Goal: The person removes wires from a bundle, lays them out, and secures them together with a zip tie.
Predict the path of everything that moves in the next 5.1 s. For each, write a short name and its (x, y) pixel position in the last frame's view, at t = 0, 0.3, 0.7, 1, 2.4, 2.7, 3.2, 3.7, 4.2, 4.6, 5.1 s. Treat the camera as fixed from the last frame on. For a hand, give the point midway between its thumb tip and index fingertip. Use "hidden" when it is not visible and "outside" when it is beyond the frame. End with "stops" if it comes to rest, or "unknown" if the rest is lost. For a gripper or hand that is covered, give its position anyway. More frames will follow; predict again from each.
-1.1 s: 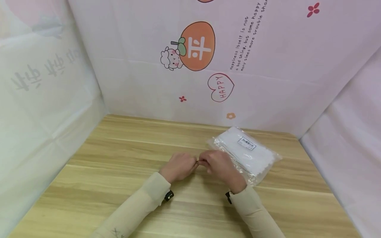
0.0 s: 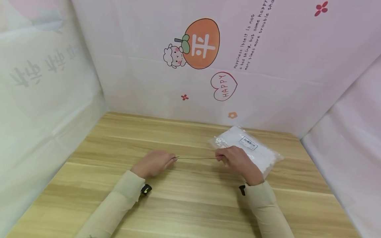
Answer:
bundle of multicolored wires: (175, 158) (169, 155) (166, 154) (164, 151) (150, 148) (153, 150) (158, 155) (165, 158) (184, 161) (188, 165) (187, 165)
thin brown wire: (195, 159) (197, 156) (198, 154) (199, 152) (202, 155) (197, 153) (193, 150) stops
left hand: (177, 162) (174, 156) (173, 154) (172, 152) (161, 147) (164, 150) (163, 160) (170, 162) (188, 165) (192, 169) (190, 170)
right hand: (222, 158) (230, 156) (236, 153) (240, 153) (249, 154) (241, 154) (229, 156) (220, 155) (203, 161) (197, 164) (203, 164)

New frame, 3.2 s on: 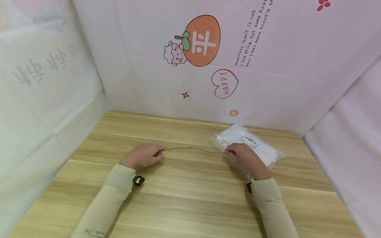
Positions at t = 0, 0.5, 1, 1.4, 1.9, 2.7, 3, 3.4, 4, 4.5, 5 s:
bundle of multicolored wires: (159, 153) (166, 156) (185, 159) (189, 163) (187, 163) (184, 160) (177, 152) (171, 147) (170, 146) (167, 143) (166, 143)
thin black wire: hidden hidden hidden hidden (196, 162) (197, 156) (200, 152) (200, 148) stops
left hand: (164, 157) (171, 160) (188, 163) (193, 167) (191, 168) (188, 164) (185, 156) (176, 152) (177, 151) (171, 147) (169, 147)
right hand: (230, 154) (220, 153) (203, 158) (198, 162) (204, 162) (211, 158) (223, 153) (233, 149) stops

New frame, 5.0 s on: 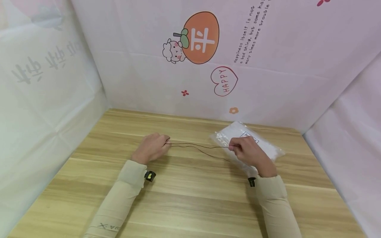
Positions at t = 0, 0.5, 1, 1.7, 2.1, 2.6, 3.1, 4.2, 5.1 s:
bundle of multicolored wires: (166, 141) hidden hidden hidden hidden hidden hidden (177, 156) (186, 158)
left hand: (169, 145) (171, 146) (167, 148) (162, 151) (164, 147) (162, 146) (153, 147) (181, 160) (191, 161)
right hand: (234, 149) (236, 148) (239, 147) (236, 148) (238, 147) (238, 147) (235, 149) (206, 158) (204, 161)

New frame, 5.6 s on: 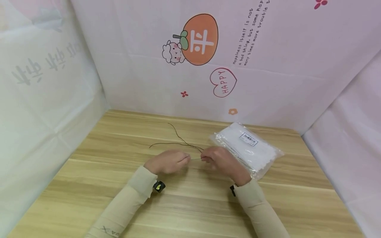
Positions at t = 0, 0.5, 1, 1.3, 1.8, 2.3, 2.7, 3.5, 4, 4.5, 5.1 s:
bundle of multicolored wires: (185, 158) (177, 153) (169, 149) (165, 146) (163, 144) hidden hidden hidden (145, 140) stops
thin green wire: (195, 159) (195, 156) (197, 148) (198, 145) (199, 145) (199, 144) (198, 144) (196, 145) (193, 145) (189, 146) (186, 147)
left hand: (190, 162) (187, 159) (179, 153) (173, 150) (171, 149) (163, 146) (160, 145) (155, 144) (156, 143) (153, 144) (146, 144)
right hand: (206, 160) (207, 158) (222, 150) (231, 147) (235, 146) (243, 145) (243, 146) (243, 147) (238, 151) (230, 153) (227, 155)

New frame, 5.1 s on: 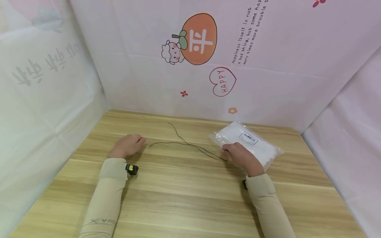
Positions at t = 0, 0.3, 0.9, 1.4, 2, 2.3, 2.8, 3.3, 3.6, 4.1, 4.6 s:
bundle of multicolored wires: (147, 140) (147, 140) (166, 146) (182, 157) (190, 163) (190, 163) (191, 163) (183, 162) hidden hidden hidden
thin orange wire: hidden hidden hidden hidden hidden hidden hidden (195, 156) (198, 157) (204, 150) (204, 145)
left hand: (146, 144) (153, 143) (172, 150) (186, 160) (194, 168) (194, 169) (195, 167) (190, 165) (193, 165) (184, 160) (176, 155)
right hand: (227, 154) (226, 152) (215, 154) (202, 159) (196, 164) (196, 165) (198, 164) (206, 155) (207, 157) (228, 146) (240, 143)

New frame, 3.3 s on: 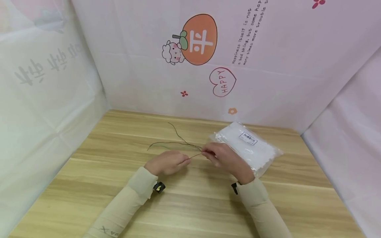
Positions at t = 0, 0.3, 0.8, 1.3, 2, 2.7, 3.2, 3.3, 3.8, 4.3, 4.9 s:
bundle of multicolored wires: (183, 162) hidden hidden hidden hidden hidden hidden hidden hidden hidden (168, 151)
thin orange wire: (195, 155) (197, 157) (204, 150) (204, 145) (203, 143) (198, 144) (196, 145) (195, 145) (194, 148) (191, 150) (191, 150)
left hand: (190, 164) (193, 165) (184, 159) (176, 155) (167, 150) (160, 148) (159, 149) (158, 149) (156, 150) (161, 150) (172, 155)
right hand: (206, 155) (207, 157) (228, 146) (240, 143) (245, 143) (238, 146) (238, 147) (238, 148) (236, 150) (227, 154) (223, 154)

